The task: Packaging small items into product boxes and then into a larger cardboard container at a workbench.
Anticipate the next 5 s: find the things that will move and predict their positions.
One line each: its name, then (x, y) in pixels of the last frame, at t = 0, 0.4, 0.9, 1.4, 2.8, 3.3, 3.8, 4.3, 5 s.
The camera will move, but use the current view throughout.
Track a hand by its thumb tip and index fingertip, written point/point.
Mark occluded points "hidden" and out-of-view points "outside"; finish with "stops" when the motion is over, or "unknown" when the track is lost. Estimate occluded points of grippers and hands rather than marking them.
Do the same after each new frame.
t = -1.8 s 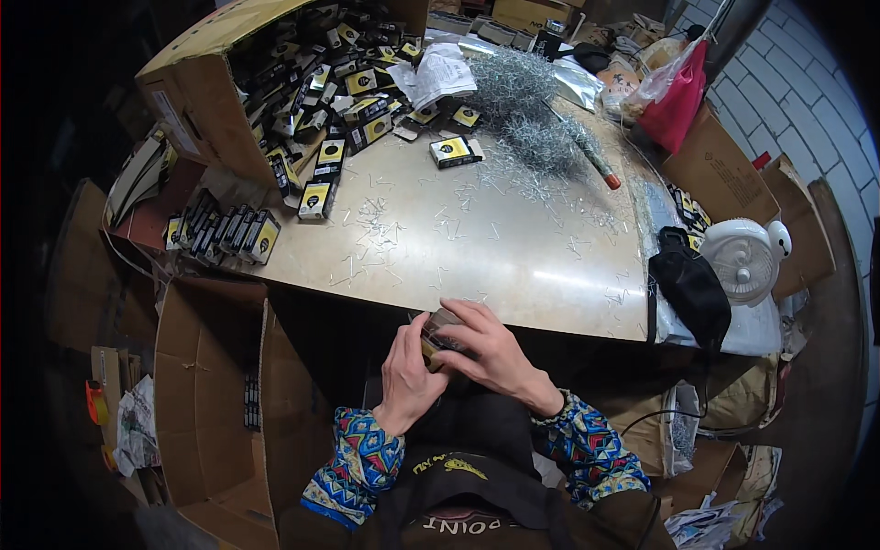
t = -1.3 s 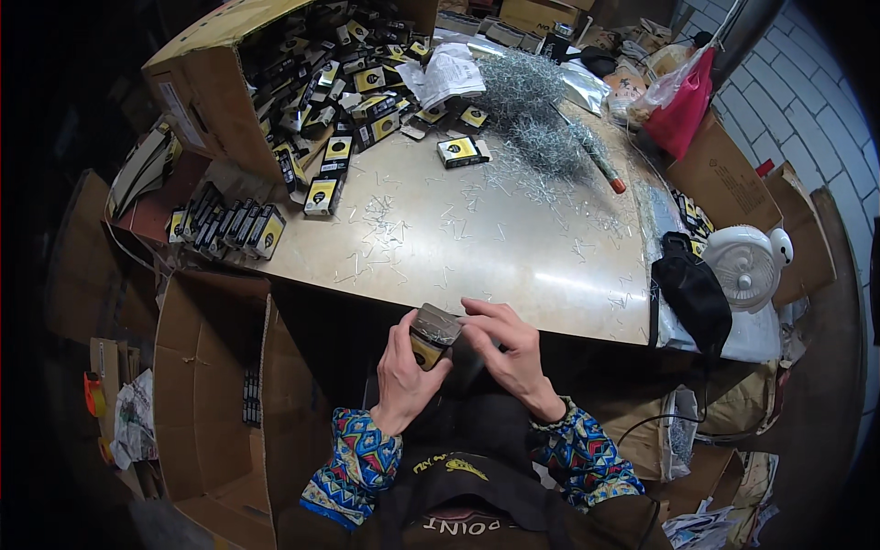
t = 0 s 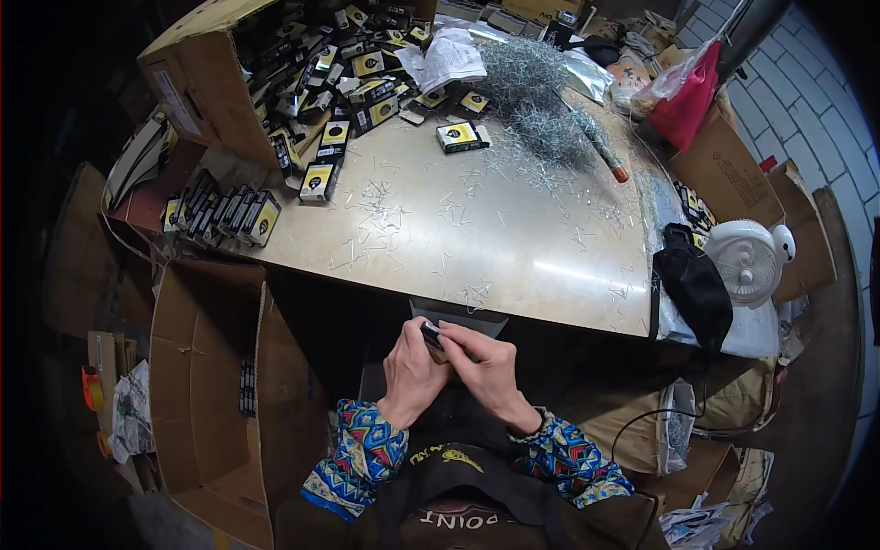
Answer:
small black and yellow product box: (435, 340) (541, 264) hidden hidden (285, 229) stops
small black and yellow product box: (318, 183) (318, 183) (318, 183) (341, 181) (440, 392) (426, 392) (434, 351) (433, 348) (457, 331)
left hand: (449, 346)/(425, 321) (467, 338)/(436, 286) (306, 211)/(285, 190) (346, 201)/(324, 176) (454, 404)/(435, 374) (437, 408)/(416, 359) (439, 372)/(418, 328) (452, 365)/(417, 318) (455, 365)/(421, 311)
right hand: (446, 342)/(444, 326) (574, 280)/(574, 260) (469, 205)/(470, 185) (532, 219)/(538, 198) (469, 355)/(453, 345) (442, 391)/(436, 380) (460, 345)/(458, 332) (462, 352)/(460, 330) (495, 309)/(488, 300)

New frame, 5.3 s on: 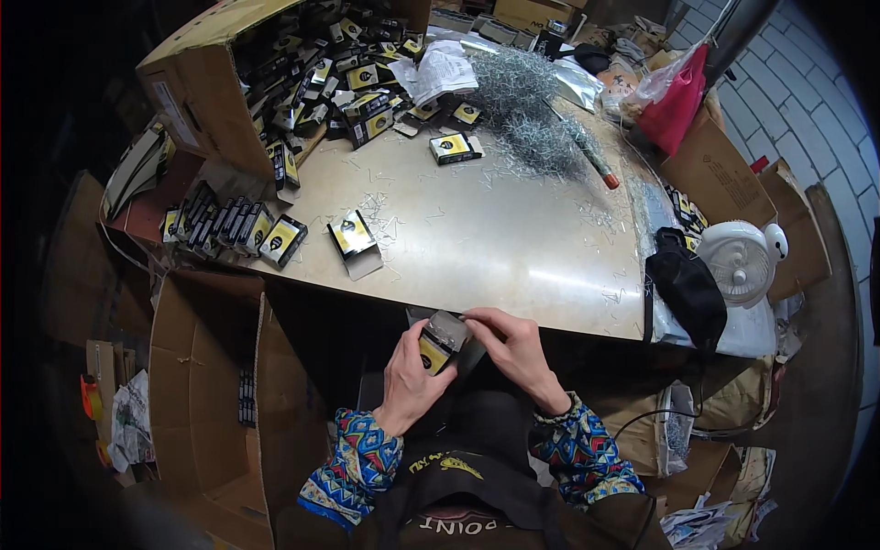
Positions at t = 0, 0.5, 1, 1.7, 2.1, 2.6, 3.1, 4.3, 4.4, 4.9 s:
small black and yellow product box: (440, 344) (442, 346) (442, 347) (436, 354) (422, 357) (258, 247) hidden (261, 227) stops
small black and yellow product box: (353, 239) (353, 239) (353, 239) (353, 239) (353, 239) (353, 239) hidden (366, 357) (379, 383) (425, 407)
left hand: (451, 365)/(423, 318) (447, 369)/(429, 320) (452, 364)/(424, 322) (446, 365)/(424, 335) (425, 361)/(415, 337) (250, 240)/(236, 229) (287, 243)/(283, 227) (348, 337)/(361, 333) (373, 365)/(380, 362) (433, 395)/(430, 386)
right hand: (470, 331)/(466, 318) (464, 334)/(463, 328) (458, 357)/(457, 338) (446, 357)/(444, 343) (435, 337)/(429, 324) (300, 270)/(300, 229) (317, 253)/(322, 197) (541, 228)/(549, 210) (504, 225)/(512, 205) (427, 334)/(431, 299)

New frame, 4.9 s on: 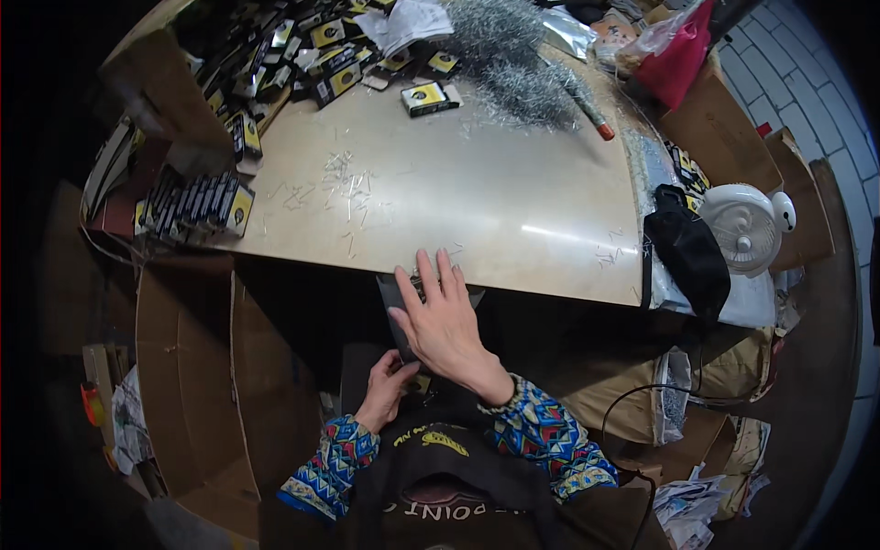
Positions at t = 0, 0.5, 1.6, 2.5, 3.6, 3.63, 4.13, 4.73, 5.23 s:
small black and yellow product box: (410, 378) (413, 377) (401, 350) (406, 345) (407, 336) (407, 335) (412, 323) (321, 203) (262, 170)
left hand: (417, 365)/(414, 355) (432, 382)/(404, 348) (418, 358)/(384, 325) (428, 355)/(390, 327) (422, 341)/(399, 317) (423, 342)/(399, 318) (433, 339)/(404, 307) (311, 229)/(299, 206) (425, 392)/(420, 386)
right hand: (402, 303)/(405, 265) (426, 371)/(411, 352) (412, 356)/(408, 337) (419, 347)/(413, 326) (415, 344)/(410, 325) (416, 343)/(411, 324) (425, 339)/(411, 320) (449, 320)/(445, 298) (489, 340)/(489, 332)

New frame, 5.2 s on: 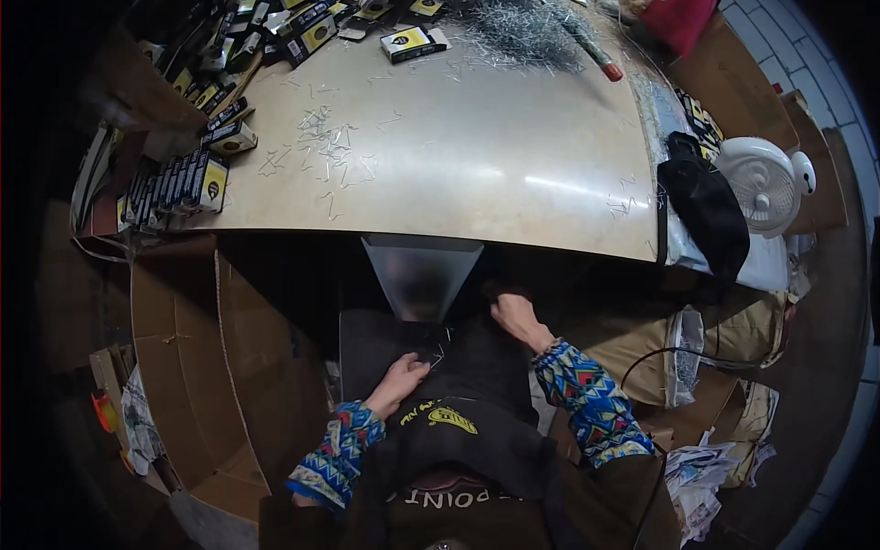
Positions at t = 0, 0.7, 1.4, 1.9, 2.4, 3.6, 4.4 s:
small black and yellow product box: (231, 139) (231, 139) (236, 145) (223, 179) stops
small black and yellow product box: (411, 44) (411, 44) (411, 44) (411, 44) (410, 43) (335, 193) (413, 344)
left hand: (429, 357)/(424, 350) (398, 271)/(402, 273) (228, 182)/(189, 175) (232, 190)/(204, 169) (397, 63)/(385, 32) (344, 173)/(350, 172) (406, 328)/(410, 317)
right hand: (495, 298)/(496, 289) (471, 366)/(461, 350) (252, 156)/(253, 137) (363, 134)/(358, 106) (606, 101)/(621, 88) (485, 128)/(484, 102) (391, 207)/(385, 177)

